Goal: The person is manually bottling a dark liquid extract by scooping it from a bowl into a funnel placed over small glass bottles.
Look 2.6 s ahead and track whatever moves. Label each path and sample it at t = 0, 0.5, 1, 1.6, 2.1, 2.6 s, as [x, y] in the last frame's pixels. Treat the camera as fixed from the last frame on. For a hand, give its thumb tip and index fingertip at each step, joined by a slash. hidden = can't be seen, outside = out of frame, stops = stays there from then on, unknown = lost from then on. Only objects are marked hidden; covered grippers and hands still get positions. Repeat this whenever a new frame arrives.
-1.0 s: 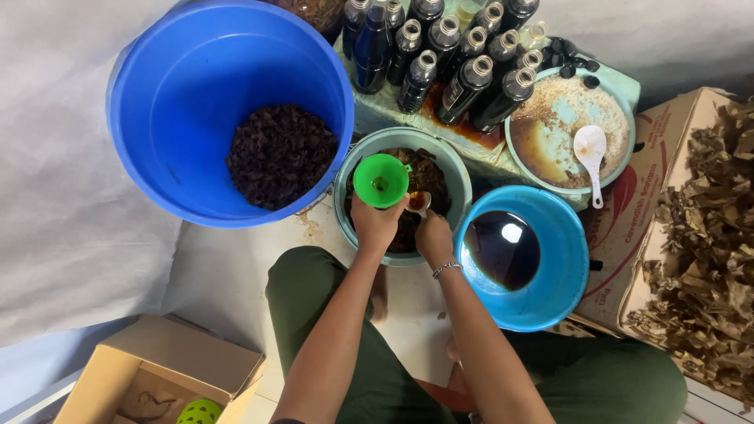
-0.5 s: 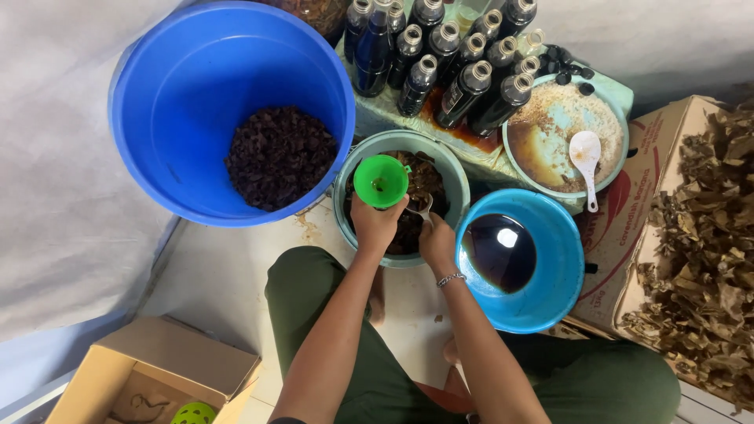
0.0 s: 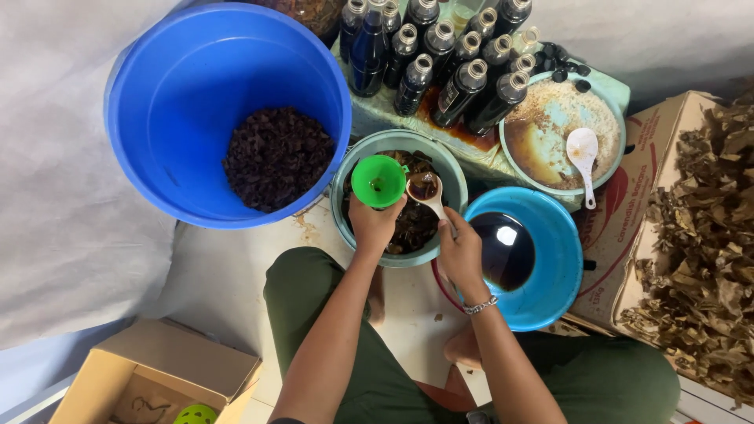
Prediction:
white plastic spoon: [428, 192] [441, 167] [410, 170] [406, 171] stops
right hand: [443, 222]/[443, 208] [464, 215]/[464, 192] [439, 217]/[436, 193] [436, 218]/[431, 194] stops

